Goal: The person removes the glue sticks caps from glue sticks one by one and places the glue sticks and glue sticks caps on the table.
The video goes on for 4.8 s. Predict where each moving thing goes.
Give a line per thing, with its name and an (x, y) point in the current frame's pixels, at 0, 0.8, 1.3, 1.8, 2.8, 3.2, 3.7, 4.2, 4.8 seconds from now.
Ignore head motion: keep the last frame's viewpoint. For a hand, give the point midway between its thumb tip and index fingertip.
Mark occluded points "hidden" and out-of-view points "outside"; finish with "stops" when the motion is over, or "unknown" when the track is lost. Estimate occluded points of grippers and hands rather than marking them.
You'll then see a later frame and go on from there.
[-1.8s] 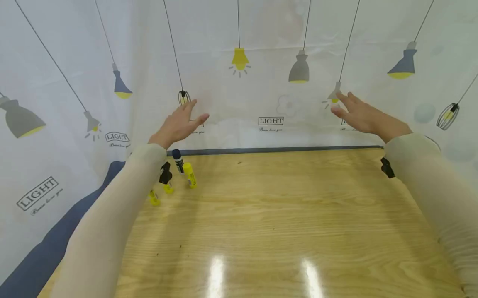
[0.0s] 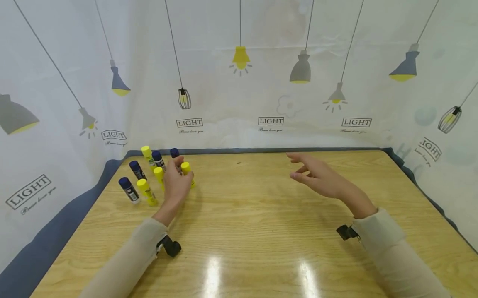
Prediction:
yellow glue stick: (190, 177) (207, 179) (230, 183) (249, 182) (258, 197) (258, 199) (259, 193) stops
yellow glue stick cap: (185, 166) (205, 170) (235, 173) (256, 171) (266, 188) (269, 189) (269, 185) (269, 181) (269, 181)
left hand: (190, 163) (211, 178) (235, 181) (254, 182) (262, 197) (263, 200) (263, 193) stops
right hand: (287, 163) (275, 173) (265, 173) (260, 173) (262, 183) (264, 190) (266, 187) stops

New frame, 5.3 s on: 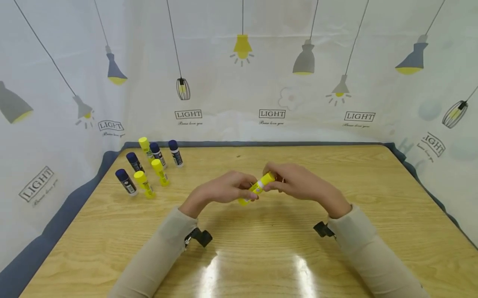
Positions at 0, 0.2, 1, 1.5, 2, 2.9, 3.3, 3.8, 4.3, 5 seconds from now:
yellow glue stick: (253, 191) (253, 189) (254, 185) (250, 181) (225, 162) (218, 153) stops
yellow glue stick cap: (268, 178) (269, 177) (267, 174) (273, 170) (273, 174) (274, 175) (274, 168) (268, 159) (268, 156) (265, 154)
left hand: (258, 192) (260, 191) (259, 188) (254, 183) (231, 160) (220, 156) (216, 160) (213, 168) (186, 149) (152, 156)
right hand: (264, 183) (264, 182) (266, 176) (269, 172) (269, 174) (269, 175) (270, 168) (265, 157) stops

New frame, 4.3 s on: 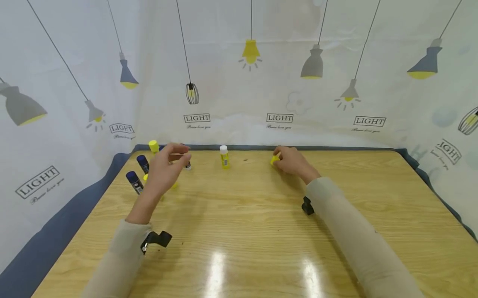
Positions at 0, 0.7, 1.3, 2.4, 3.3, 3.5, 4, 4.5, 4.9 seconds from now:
yellow glue stick: (155, 190) (155, 190) (155, 190) (161, 192) (203, 187) (210, 186) (235, 188) (253, 191) (258, 194)
yellow glue stick cap: (146, 178) (146, 178) (146, 178) (157, 179) (206, 171) (215, 171) (243, 173) (263, 180) (268, 184)
left hand: (194, 152) (161, 159) (161, 176) (168, 190) (210, 184) (218, 185) (241, 186) (258, 191) (261, 196)
right hand: (272, 158) (270, 159) (276, 160) (279, 169) (270, 182) (268, 183) stops

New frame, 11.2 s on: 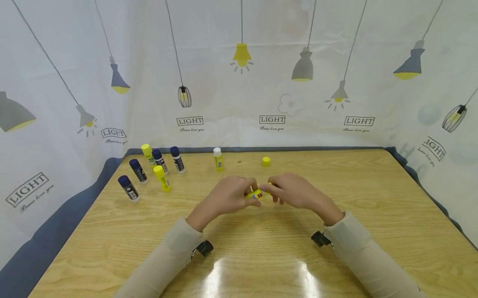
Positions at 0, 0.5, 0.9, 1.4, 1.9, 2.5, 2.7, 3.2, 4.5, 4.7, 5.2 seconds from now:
yellow glue stick: (254, 195) (256, 194) (252, 191) (249, 184) (240, 167) (241, 159) stops
yellow glue stick cap: (267, 187) (268, 186) (273, 181) (276, 185) (279, 180) (278, 182) (278, 182) (278, 183) (282, 170) (288, 164) (290, 158)
left hand: (258, 196) (258, 198) (254, 195) (253, 184) (243, 162) (244, 156) (244, 156) (242, 158) (207, 171) (191, 164) (168, 154)
right hand: (264, 190) (264, 191) (270, 186) (273, 186) (275, 182) (274, 182) (274, 182) (274, 183) (278, 170) (283, 164) (285, 157)

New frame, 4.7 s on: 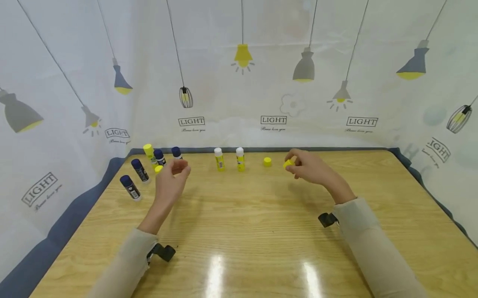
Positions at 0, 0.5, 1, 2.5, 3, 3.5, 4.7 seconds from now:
yellow glue stick: (165, 181) (165, 181) (165, 181) (169, 183) (173, 184) (190, 187) (246, 183)
yellow glue stick cap: (158, 169) hidden hidden (166, 172) (171, 171) (191, 172) (256, 173)
left hand: (192, 164) (169, 154) (169, 156) (176, 177) (180, 178) (198, 181) (253, 185)
right hand: (284, 164) (286, 158) (286, 164) (292, 157) (285, 154) (282, 166) (265, 181)

